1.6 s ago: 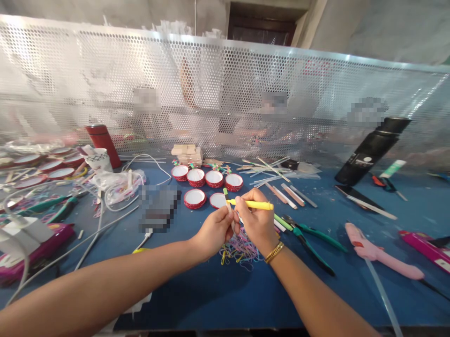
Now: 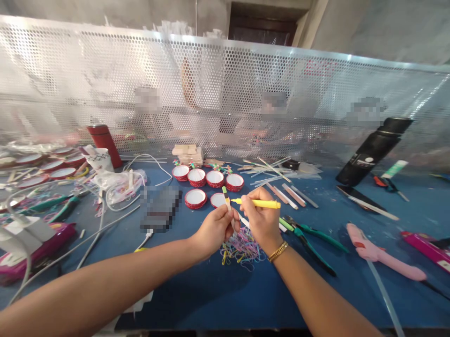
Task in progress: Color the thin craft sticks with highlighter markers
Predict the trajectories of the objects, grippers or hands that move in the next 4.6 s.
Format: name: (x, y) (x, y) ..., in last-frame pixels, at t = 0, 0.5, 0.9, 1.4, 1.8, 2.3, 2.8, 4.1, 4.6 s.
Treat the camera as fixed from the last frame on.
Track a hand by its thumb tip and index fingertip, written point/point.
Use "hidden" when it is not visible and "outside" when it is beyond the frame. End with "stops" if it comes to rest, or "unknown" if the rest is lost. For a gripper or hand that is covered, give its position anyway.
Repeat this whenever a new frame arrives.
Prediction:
right hand: (242, 195)/(247, 206) (241, 195)/(246, 208) (239, 197)/(244, 208) (235, 200)/(241, 210) (243, 194)/(241, 192) (243, 194)/(242, 201) (241, 197)/(243, 203) (234, 200)/(239, 210) (234, 200)/(240, 212)

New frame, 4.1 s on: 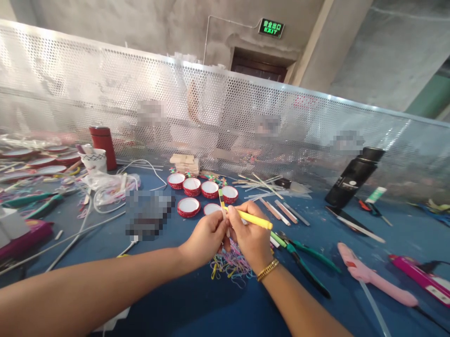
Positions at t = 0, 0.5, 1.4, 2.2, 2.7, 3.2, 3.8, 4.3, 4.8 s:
right hand: (229, 206)/(234, 218) (230, 207)/(235, 219) (230, 206)/(231, 214) (231, 207)/(231, 213) (230, 207)/(228, 209) stops

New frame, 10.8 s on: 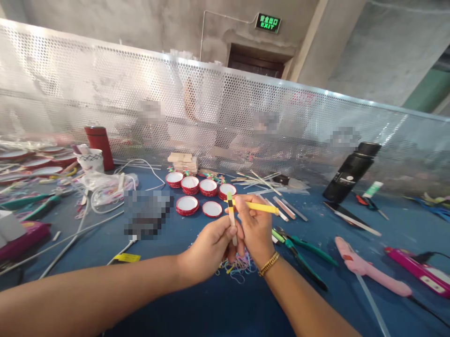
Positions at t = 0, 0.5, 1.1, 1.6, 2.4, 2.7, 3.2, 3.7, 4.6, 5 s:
yellow highlighter marker: (254, 206) (254, 207) (254, 206) (249, 213) (251, 209) (251, 210) (247, 215) stops
thin craft stick with green tip and colored bands: (232, 219) (222, 209) (225, 212) (222, 210) stops
left hand: (244, 223)/(239, 242) (235, 211)/(232, 225) (237, 215)/(234, 228) (234, 212)/(230, 224) (229, 212)/(229, 221) (230, 213)/(229, 222) stops
right hand: (237, 196)/(234, 202) (241, 197)/(237, 209) (239, 196)/(237, 204) (235, 201)/(236, 210) (235, 200)/(235, 202) (237, 201)/(239, 199) (233, 206)/(236, 215) stops

